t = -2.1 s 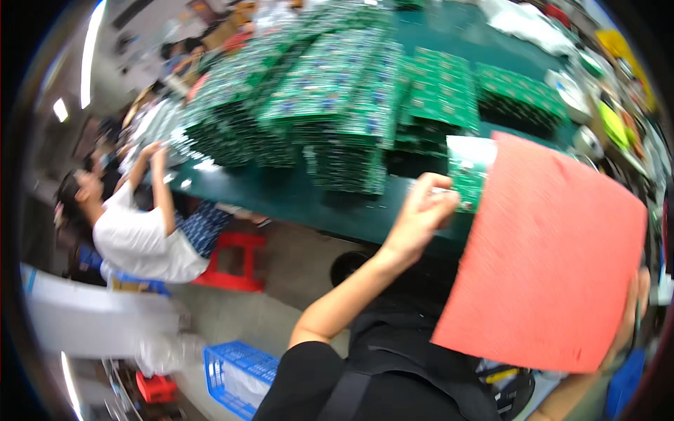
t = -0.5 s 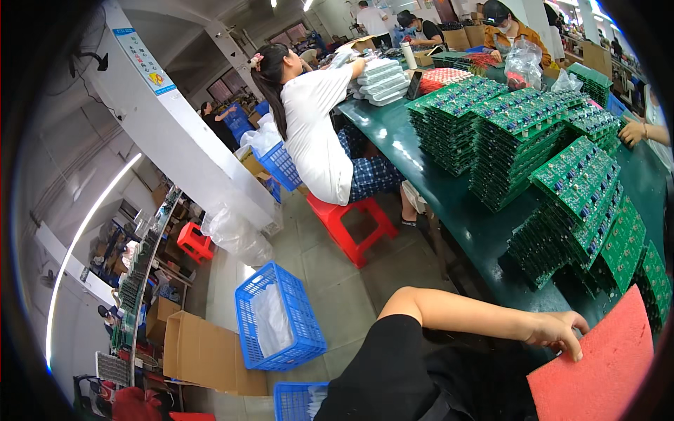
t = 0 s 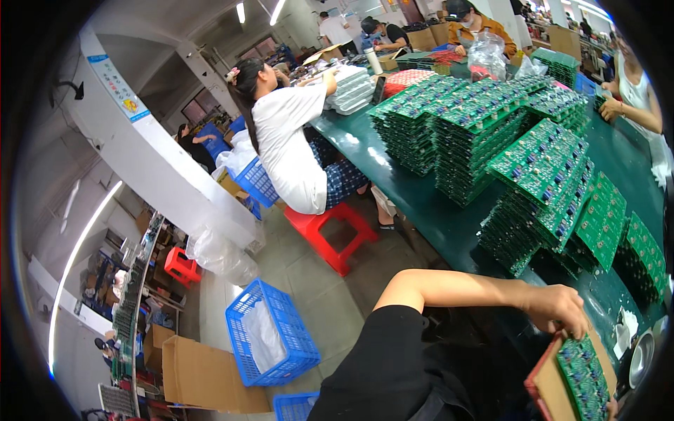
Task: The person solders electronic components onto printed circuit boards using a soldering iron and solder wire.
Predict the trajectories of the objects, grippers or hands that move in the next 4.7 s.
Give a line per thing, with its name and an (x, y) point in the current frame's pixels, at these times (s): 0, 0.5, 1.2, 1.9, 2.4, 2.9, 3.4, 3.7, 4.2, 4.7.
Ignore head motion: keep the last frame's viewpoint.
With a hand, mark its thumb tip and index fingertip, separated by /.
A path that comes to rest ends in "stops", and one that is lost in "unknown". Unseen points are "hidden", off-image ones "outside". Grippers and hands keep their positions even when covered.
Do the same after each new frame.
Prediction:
soldering iron: hidden hidden (568, 388) (557, 371) (559, 372) (564, 393) (563, 386) (565, 388) (571, 406) (571, 403)
cardboard pad with red backing: (569, 381) (554, 380) (547, 381) stops
green circuit board panel: (582, 377) (554, 383) (549, 391) stops
thin solder wire: hidden hidden (535, 334) (554, 326) (561, 337) (567, 336) (570, 351) (571, 354) (575, 352) (577, 365)
left hand: (561, 336)/(573, 335) (535, 343)/(544, 345) (559, 309)/(563, 310) (555, 331)/(560, 326) (554, 333)/(561, 331) (557, 334)/(566, 330) (563, 348)/(571, 345) (562, 350)/(571, 348) (568, 353)/(577, 350) (572, 360)/(578, 358)
right hand: (603, 418)/(608, 404) outside (559, 405)/(570, 392) (547, 386)/(560, 373) (549, 390)/(563, 375) (557, 409)/(566, 398) (553, 403)/(563, 390) (554, 405)/(566, 391) outside/(571, 413) (563, 418)/(572, 407)

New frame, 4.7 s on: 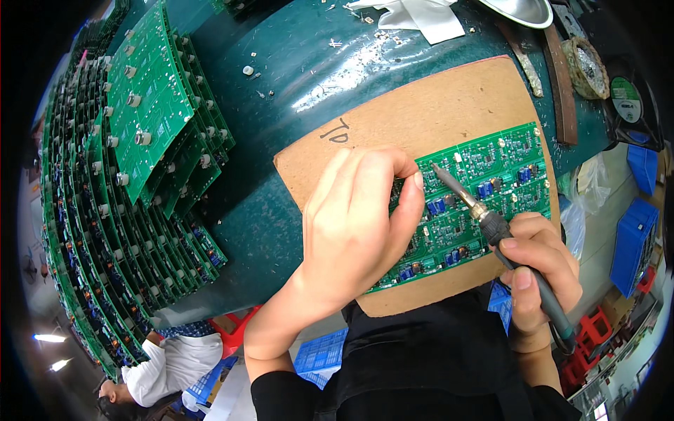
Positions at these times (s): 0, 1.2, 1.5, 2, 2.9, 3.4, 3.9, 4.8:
soldering iron: (496, 229) (540, 214) (532, 207) (558, 204) (578, 191) (613, 139) (461, 320) (405, 305)
green circuit board panel: (444, 205) (444, 205) (444, 205) (444, 205) (444, 205) (441, 189) stops
thin solder wire: (419, 171) (470, 157) (471, 145) hidden hidden hidden (342, 252) (355, 236)
left hand: (403, 178)/(403, 172) (453, 163)/(456, 157) (454, 157)/(457, 151) (450, 158)/(459, 151) (495, 138)/(503, 133) (494, 139)/(499, 132) (335, 262)/(333, 262) (346, 247)/(345, 249)
right hand: (514, 269)/(507, 239) (564, 253)/(548, 224) (552, 248)/(540, 219) (581, 245)/(565, 216) (597, 234)/(578, 203) (611, 145)/(617, 126) (478, 348)/(490, 327) (420, 333)/(416, 323)

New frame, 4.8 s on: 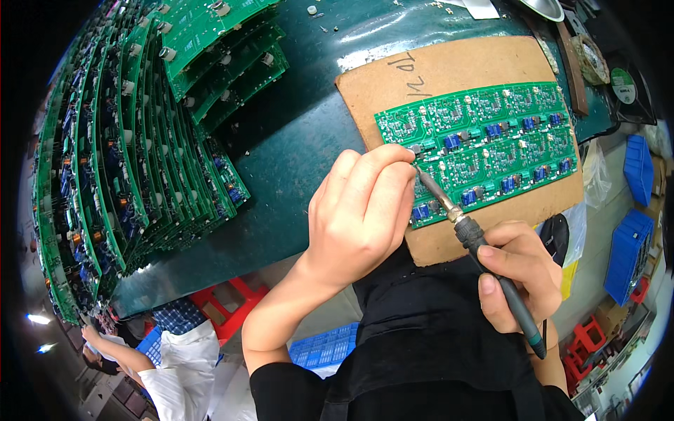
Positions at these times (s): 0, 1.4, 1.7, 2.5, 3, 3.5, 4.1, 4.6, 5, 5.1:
soldering iron: (471, 235) (528, 219) (535, 218) (550, 204) (579, 199) (573, 190) (581, 189) (597, 186) stops
thin solder wire: (413, 164) hidden hidden hidden hidden hidden hidden (557, 132) stops
left hand: (399, 180)/(405, 174) (437, 169)/(450, 160) (435, 170)/(449, 157) (477, 149)/(488, 145) (475, 155)/(491, 143) (512, 141)/(523, 133) (511, 139)/(524, 135) (545, 135)/(555, 126) unknown
right hand: (485, 270)/(488, 249) (536, 254)/(542, 227) (548, 252)/(554, 227) (562, 242)/(564, 214) (595, 236)/(589, 211) (586, 222)/(583, 199) (599, 222)/(592, 199) (615, 216)/(606, 198) stops

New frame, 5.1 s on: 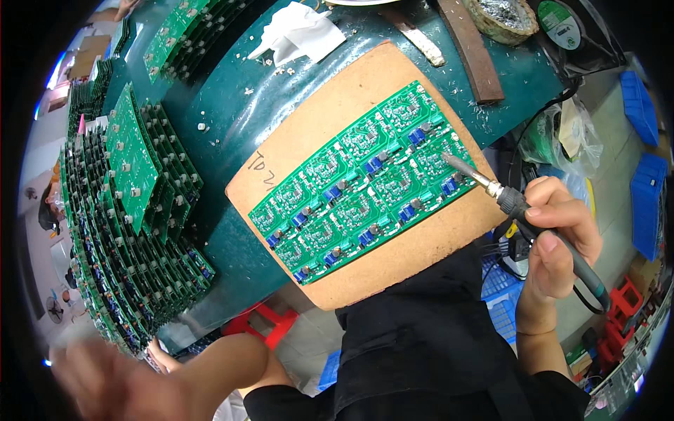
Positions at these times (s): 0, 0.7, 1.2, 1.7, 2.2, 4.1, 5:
soldering iron: (514, 204) (500, 195) (542, 119) (523, 122) hidden hidden (527, 167)
cardboard pad with red backing: (364, 176) (364, 176) (364, 176) (361, 178) hidden (341, 225) (341, 225)
green circuit board panel: (364, 183) (364, 183) (364, 183) (360, 182) (383, 144) (386, 275) (95, 302)
thin solder wire: (417, 159) (427, 144) hidden hidden hidden hidden hidden
left hand: (78, 310)/(70, 306) (409, 158)/(413, 150) (412, 160)/(416, 152) (250, 224)/(238, 205) (263, 210)/(249, 204) (269, 355)/(248, 363) (113, 353)/(98, 352)
right hand: (545, 245)/(536, 215) (527, 235)/(516, 204) (565, 155)/(555, 128) (482, 173)/(496, 161) unknown

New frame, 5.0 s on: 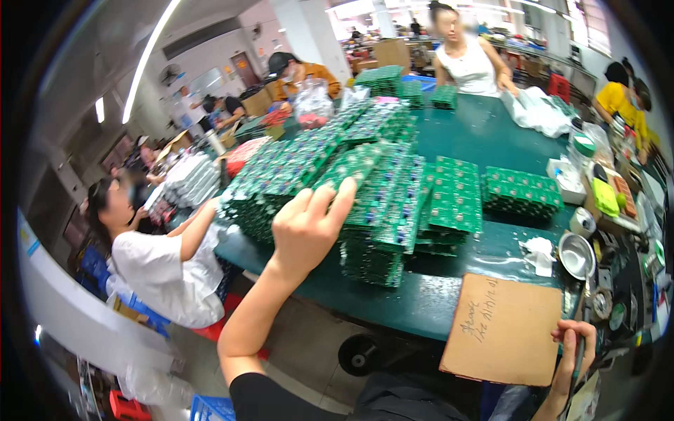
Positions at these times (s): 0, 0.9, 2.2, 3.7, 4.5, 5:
soldering iron: (582, 332) (534, 172) (563, 284) (609, 297) hidden hidden
cardboard pad with red backing: (503, 329) (503, 329) (503, 329) (518, 328) (504, 315) (504, 313)
green circuit board panel: (522, 185) (519, 187) (527, 311) hidden hidden hidden
left hand: (334, 198)/(349, 182) (350, 249)/(335, 214) (491, 317)/(488, 305) (462, 326)/(466, 306) (459, 314)/(460, 302) (464, 301)/(469, 295)
right hand: (571, 330)/(570, 327) (527, 215)/(532, 187) (540, 350)/(559, 309) (599, 282)/(602, 292) unknown

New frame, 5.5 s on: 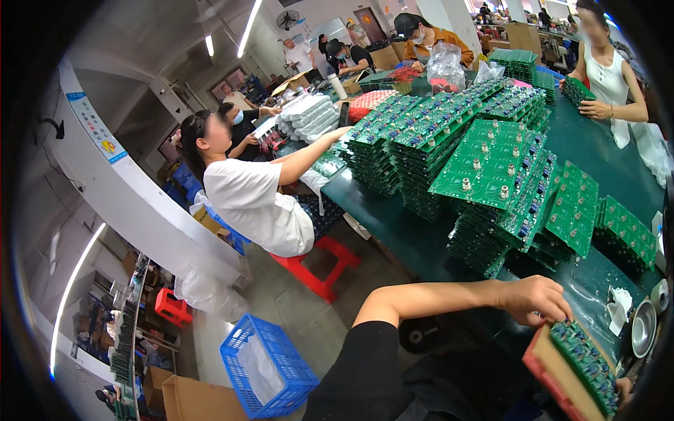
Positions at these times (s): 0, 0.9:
cardboard pad with red backing: (569, 370) (555, 363)
green circuit board panel: (584, 363) (559, 372)
left hand: (547, 322)/(560, 319) (528, 335)/(537, 338)
right hand: (616, 397)/(615, 384) (593, 406)/(596, 395)

